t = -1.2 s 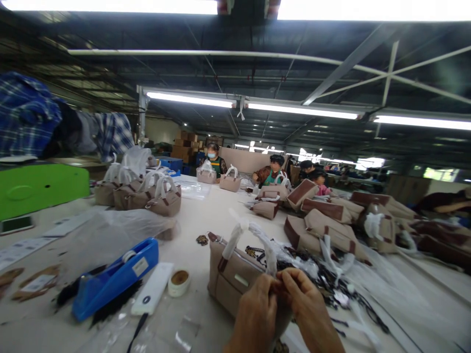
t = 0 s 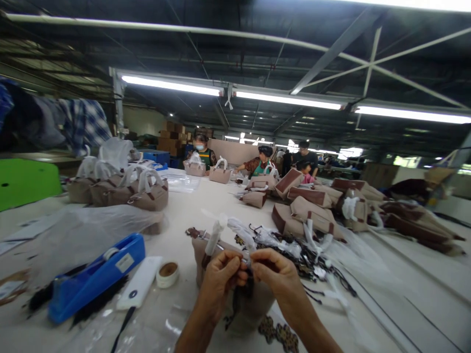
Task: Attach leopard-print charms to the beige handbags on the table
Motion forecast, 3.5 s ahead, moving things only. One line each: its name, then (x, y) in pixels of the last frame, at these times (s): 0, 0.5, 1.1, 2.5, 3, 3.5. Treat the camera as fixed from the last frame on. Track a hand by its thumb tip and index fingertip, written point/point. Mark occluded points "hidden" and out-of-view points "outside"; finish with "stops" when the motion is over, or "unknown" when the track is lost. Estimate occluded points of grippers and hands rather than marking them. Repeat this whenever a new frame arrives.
leopard charm with ring and black cord: (240, 292) (240, 296) (239, 295) hidden hidden (234, 301)
right hand: (253, 264)/(252, 260) (249, 267)/(247, 262) (247, 267)/(244, 262) (240, 269)/(241, 265) unknown

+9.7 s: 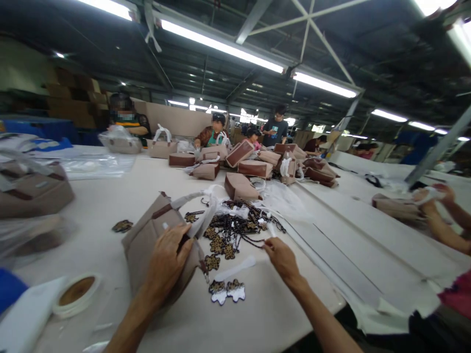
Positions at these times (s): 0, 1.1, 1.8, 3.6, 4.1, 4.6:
beige handbag with wrapped handles: (160, 250) (182, 251) stops
left hand: (189, 240)/(190, 227) (257, 281)/(264, 274) (274, 266)/(281, 262) (275, 273)/(273, 248) (260, 264)/(261, 283) (250, 299)/(248, 305)
right hand: (262, 246)/(260, 248) (291, 248)/(286, 245) (281, 262)/(278, 265) unknown

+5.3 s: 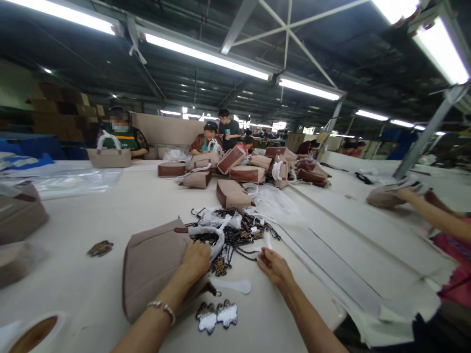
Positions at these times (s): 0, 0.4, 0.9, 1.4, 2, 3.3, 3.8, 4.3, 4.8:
beige handbag with wrapped handles: (160, 267) (144, 276) (142, 274) (146, 276) (183, 244) stops
leopard charm with ring and black cord: hidden hidden hidden (219, 258) outside (170, 352) (150, 342) (151, 352) outside
left hand: (209, 258)/(209, 256) (163, 220)/(165, 223) (155, 263)/(150, 253) (150, 264)/(143, 246) (159, 315)/(192, 333) (157, 339)/(162, 341) (152, 310)/(159, 312) (153, 316)/(163, 319) (149, 347)/(158, 345)
right hand: (261, 248)/(263, 250) (261, 239)/(263, 236) (215, 249)/(217, 254) (222, 224)/(222, 230) outside unknown

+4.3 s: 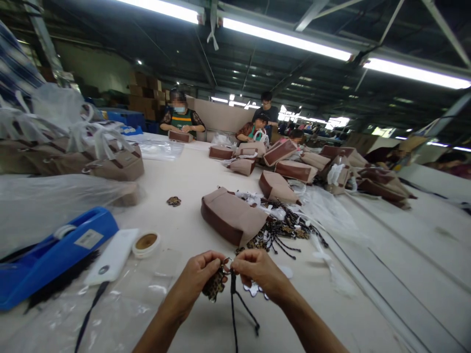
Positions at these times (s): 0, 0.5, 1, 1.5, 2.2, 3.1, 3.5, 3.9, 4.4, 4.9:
leopard charm with ring and black cord: (223, 280) (225, 282) (225, 295) (225, 288) (224, 295) (243, 281) (254, 256) (261, 252) (256, 243) (258, 234)
left hand: (226, 257)/(228, 263) (225, 276)/(229, 279) (225, 269)/(231, 271) (218, 271)/(215, 283) (221, 265)/(215, 280) (239, 247)/(230, 260) (249, 229)/(244, 237) (254, 227)/(258, 225) (258, 223)/(254, 227) (261, 217)/(256, 219)
right hand: (232, 263)/(234, 273) (239, 261)/(242, 270) (233, 282)/(237, 294) (234, 273)/(234, 283) (226, 273)/(222, 259) (242, 256)/(233, 267) (250, 236)/(243, 247) (256, 232)/(248, 240) (257, 229)/(252, 231) (271, 218)/(256, 222)

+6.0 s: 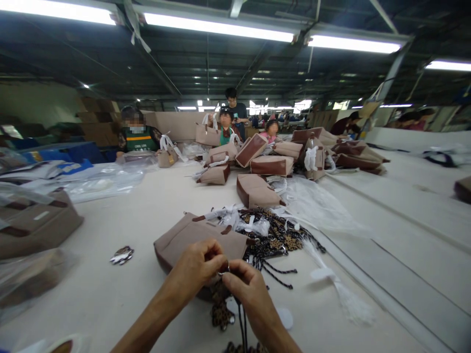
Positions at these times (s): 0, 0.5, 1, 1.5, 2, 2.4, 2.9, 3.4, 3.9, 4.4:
beige handbag with wrapped handles: (199, 248) (201, 256) (186, 266) (144, 323) outside outside outside outside outside outside
leopard charm with ring and black cord: (227, 302) (246, 280) (241, 280) (217, 319) outside outside outside outside outside outside
left hand: (224, 258)/(222, 264) (231, 221)/(228, 226) (226, 227)/(217, 230) (180, 253)/(168, 258) (170, 290)/(175, 294) outside outside outside outside outside
right hand: (223, 274)/(219, 270) (248, 257)/(246, 270) (242, 254)/(240, 266) (207, 279)/(206, 293) (233, 331)/(230, 337) outside outside outside outside outside

